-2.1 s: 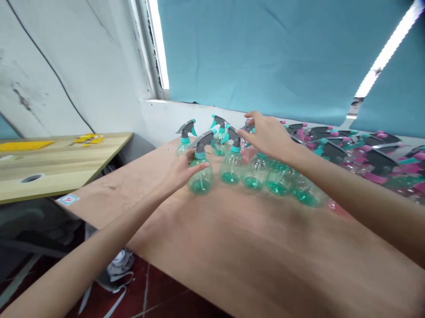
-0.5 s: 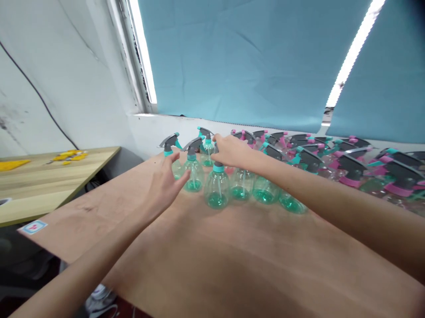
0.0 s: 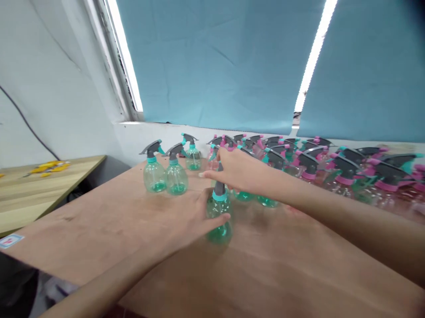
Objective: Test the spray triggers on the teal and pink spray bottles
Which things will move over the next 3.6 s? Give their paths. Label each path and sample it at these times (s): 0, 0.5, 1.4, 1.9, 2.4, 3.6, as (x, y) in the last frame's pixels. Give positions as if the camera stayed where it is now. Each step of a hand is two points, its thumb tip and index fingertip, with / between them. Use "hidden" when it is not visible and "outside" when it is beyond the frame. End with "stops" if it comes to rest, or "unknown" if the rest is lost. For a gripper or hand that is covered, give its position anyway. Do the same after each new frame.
teal spray bottle with grey head: (218, 212) (274, 224) (285, 212) (289, 213) (290, 214) (291, 217)
left hand: (229, 214)/(222, 191) (298, 212)/(289, 191) (307, 198)/(310, 190) (311, 198)/(314, 192) (308, 201)/(301, 194) (318, 203)/(319, 197)
right hand: (206, 173)/(216, 170) (274, 177)/(284, 187) (309, 220)/(306, 221) (313, 220)/(310, 221) (311, 226)/(305, 221) (309, 230)/(299, 219)

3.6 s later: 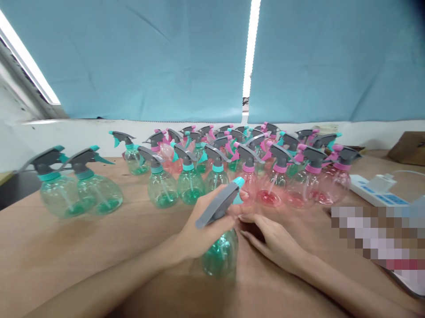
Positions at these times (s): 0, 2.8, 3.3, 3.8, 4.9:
teal spray bottle with grey head: (219, 232) hidden (231, 239) (231, 233) hidden

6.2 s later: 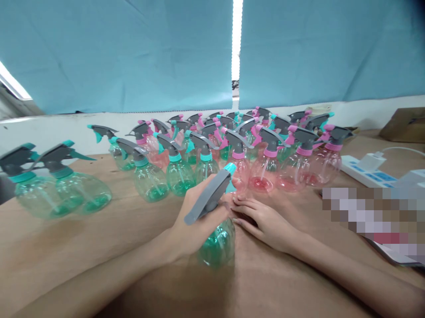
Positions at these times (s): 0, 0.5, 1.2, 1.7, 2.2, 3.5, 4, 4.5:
teal spray bottle with grey head: (215, 223) (215, 222) (216, 223) (215, 224) (214, 224) hidden (222, 222) (235, 222)
left hand: (229, 206)/(218, 205) (229, 203)/(219, 205) (231, 208)/(227, 204) unknown

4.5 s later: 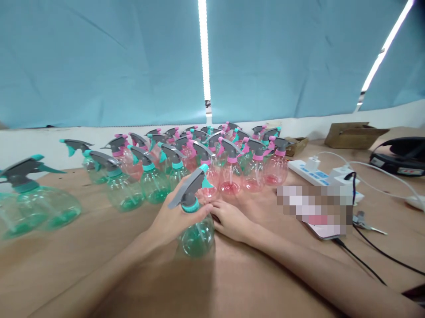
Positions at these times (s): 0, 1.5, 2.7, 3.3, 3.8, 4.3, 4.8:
teal spray bottle with grey head: (195, 219) (58, 226) (91, 196) (86, 191) stops
teal spray bottle with grey head: (122, 184) (122, 184) (118, 194) (103, 237) (149, 261) (179, 231) (169, 222)
left hand: (208, 203)/(203, 173) (47, 220)/(49, 220) (81, 189)/(78, 179) (68, 241)/(75, 198) (162, 230)/(169, 217) (187, 210)/(197, 199) (178, 203)/(188, 194)
right hand: (207, 218)/(201, 213) (135, 202)/(138, 195) (93, 198)/(125, 182) (60, 250)/(112, 213) outside/(165, 243) (214, 219)/(215, 219) (204, 228)/(202, 212)

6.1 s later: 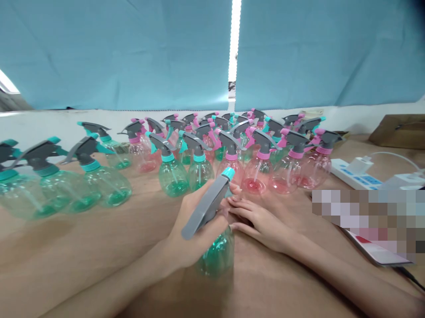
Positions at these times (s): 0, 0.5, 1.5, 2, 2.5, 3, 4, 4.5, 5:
left hand: (229, 214)/(239, 193) (223, 219)/(240, 196) (218, 218)/(220, 215) (219, 217)/(214, 218) (221, 215)/(227, 216) (218, 215)/(223, 215) (217, 216)/(226, 211) (221, 213)/(229, 198) (217, 217)/(228, 198)

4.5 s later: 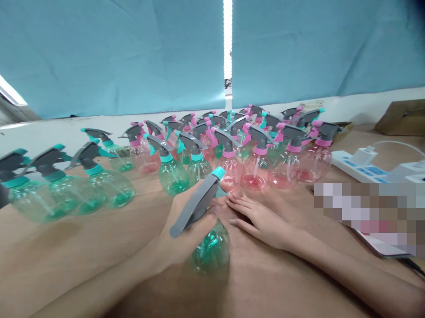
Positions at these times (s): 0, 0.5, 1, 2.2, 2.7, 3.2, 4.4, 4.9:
left hand: (217, 210)/(225, 195) (213, 213)/(224, 194) (212, 216)/(216, 212) (212, 211)/(210, 210) unknown

